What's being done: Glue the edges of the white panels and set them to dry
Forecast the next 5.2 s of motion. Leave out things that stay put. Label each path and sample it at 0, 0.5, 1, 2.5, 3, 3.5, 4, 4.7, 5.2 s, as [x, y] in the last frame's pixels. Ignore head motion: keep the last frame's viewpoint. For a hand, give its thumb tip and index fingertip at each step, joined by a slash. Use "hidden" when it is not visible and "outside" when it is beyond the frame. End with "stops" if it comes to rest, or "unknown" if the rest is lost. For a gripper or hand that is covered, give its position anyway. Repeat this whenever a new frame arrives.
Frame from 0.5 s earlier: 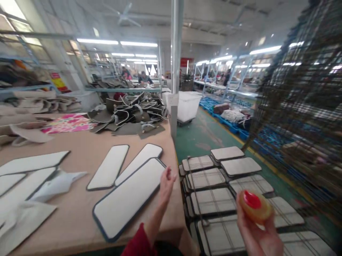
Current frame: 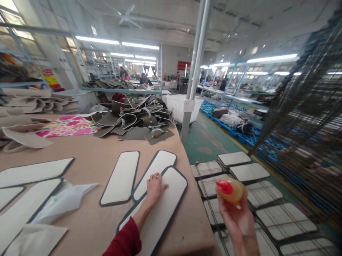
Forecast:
glue squeeze bottle with red nozzle: [231, 191] [222, 186] [233, 185] [231, 159] [214, 166] [204, 172] [204, 177] [206, 176] [209, 175]
white panel with dark border: [156, 212] [158, 211] [152, 211] [122, 197] [121, 206] [117, 209] [116, 211] [113, 211] [109, 210]
left hand: [165, 184]/[164, 178] [165, 186]/[163, 176] [166, 188]/[164, 178] [163, 182]/[160, 185] [148, 197]/[146, 198] [136, 209]/[136, 210] [133, 210]/[134, 210] [133, 202]/[134, 203] [132, 189]/[131, 193]
right hand: [240, 191]/[229, 184] [230, 184]/[222, 179] [244, 180]/[233, 177] [249, 160]/[232, 142] [228, 169]/[216, 145] [218, 179]/[209, 147] [215, 181]/[206, 147] [220, 184]/[212, 155] [221, 181]/[215, 161]

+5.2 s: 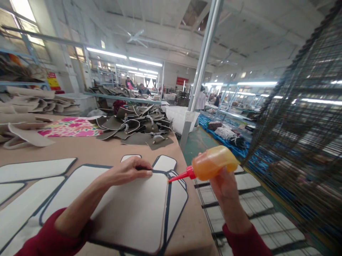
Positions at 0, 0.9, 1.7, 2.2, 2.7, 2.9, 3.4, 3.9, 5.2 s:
glue squeeze bottle with red nozzle: [213, 164] [210, 167] [208, 169] [211, 168] [211, 164] [209, 163] [202, 161] [197, 164] [191, 173]
white panel with dark border: [115, 206] [124, 204] [123, 206] [127, 207] [137, 203] [139, 202] [139, 203] [135, 208] [134, 207]
left hand: [154, 174]/[150, 180] [156, 169]/[152, 174] [152, 168]/[149, 170] [145, 163]/[143, 166] [144, 163]/[139, 167] [144, 164]/[139, 167] [143, 164]/[140, 168] [143, 165]/[138, 167] [135, 161]/[139, 158]
right hand: [222, 165]/[217, 155] [218, 168]/[212, 153] [215, 169]/[209, 153] [219, 170]/[216, 153] [218, 166]/[218, 154] [215, 164]/[216, 153] [207, 161]/[210, 152] [203, 164]/[203, 155] [199, 174]/[196, 161]

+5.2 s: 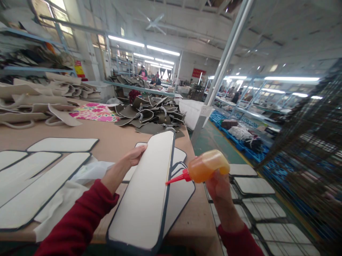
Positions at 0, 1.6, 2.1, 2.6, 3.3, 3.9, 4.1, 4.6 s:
glue squeeze bottle with red nozzle: [207, 166] [213, 172] [216, 180] [214, 189] [214, 173] [263, 152] [261, 153] [270, 156]
white panel with dark border: [147, 188] hidden hidden hidden hidden [168, 176] [171, 178] [170, 181]
right hand: [216, 168]/[213, 156] [223, 174]/[217, 161] [222, 183]/[226, 170] [217, 193]/[230, 181] [223, 173]/[214, 165] [277, 156]/[272, 146] [273, 156]/[271, 146] [285, 160]/[278, 150]

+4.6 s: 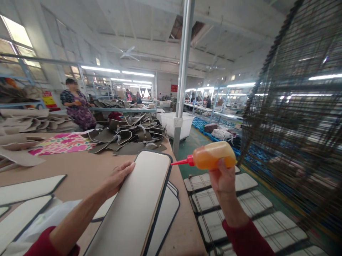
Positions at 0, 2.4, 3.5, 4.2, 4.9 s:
glue squeeze bottle with red nozzle: [213, 156] [160, 196] [154, 199] [171, 157] [165, 166]
white panel with dark border: [136, 205] [138, 181] [114, 188] [54, 222] [46, 223]
left hand: [139, 165]/[136, 168] [111, 195]/[113, 185] [125, 173]/[134, 165] [83, 198]/[109, 185] [76, 197]/[102, 183]
right hand: [219, 158]/[219, 149] [170, 189]/[161, 184] [163, 193]/[156, 188] [174, 157]/[179, 144] [164, 169]/[173, 148]

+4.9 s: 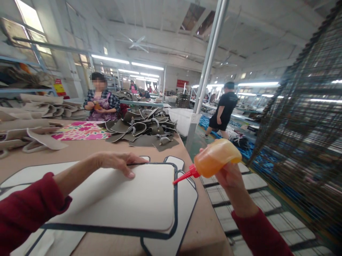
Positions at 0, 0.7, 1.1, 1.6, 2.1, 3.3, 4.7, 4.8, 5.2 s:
glue squeeze bottle with red nozzle: [215, 158] [215, 167] [217, 171] [217, 171] [218, 170] [215, 171] [202, 176] stops
white panel with dark border: [115, 198] [113, 196] [111, 196] [113, 194] [115, 197] [138, 203] [141, 201] [141, 200] [142, 192]
left hand: [134, 178]/[149, 169] [130, 178]/[146, 168] [131, 176]/[146, 166] [129, 174]/[146, 163] [129, 173]/[145, 156] [140, 178]/[146, 167] [145, 167]/[148, 162] [145, 165]/[148, 162] [146, 161]/[149, 157]
right hand: [222, 160]/[218, 141] [223, 165]/[217, 148] [224, 170]/[219, 151] [224, 169]/[219, 153] [226, 175]/[223, 153] [219, 173]/[224, 160] [207, 177]/[208, 164] [207, 178]/[207, 164] [205, 180]/[206, 164]

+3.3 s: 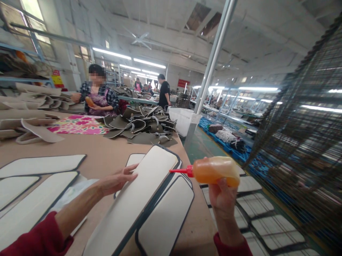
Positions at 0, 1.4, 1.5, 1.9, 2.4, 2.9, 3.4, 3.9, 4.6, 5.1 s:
glue squeeze bottle with red nozzle: [215, 171] [201, 176] [201, 176] [200, 178] [197, 181] [189, 190] [202, 172] [220, 149] [205, 158] [193, 171]
white panel with dark border: [135, 201] [138, 198] [138, 197] [140, 189] [141, 180] [139, 170] [136, 178] [132, 188] [132, 188] [129, 194]
left hand: [139, 176]/[144, 164] [144, 164]/[147, 160] [144, 163]/[147, 160] [145, 158]/[148, 154] [144, 154]/[146, 150] [140, 150]/[139, 147] unknown
right hand: [219, 174]/[224, 161] [207, 178]/[207, 164] [207, 178]/[207, 164] [205, 180]/[205, 164] [202, 184]/[203, 168] [192, 194]/[195, 173] [210, 171]/[207, 160] [229, 149]/[229, 141] [211, 160]/[214, 147] [198, 174]/[201, 159]

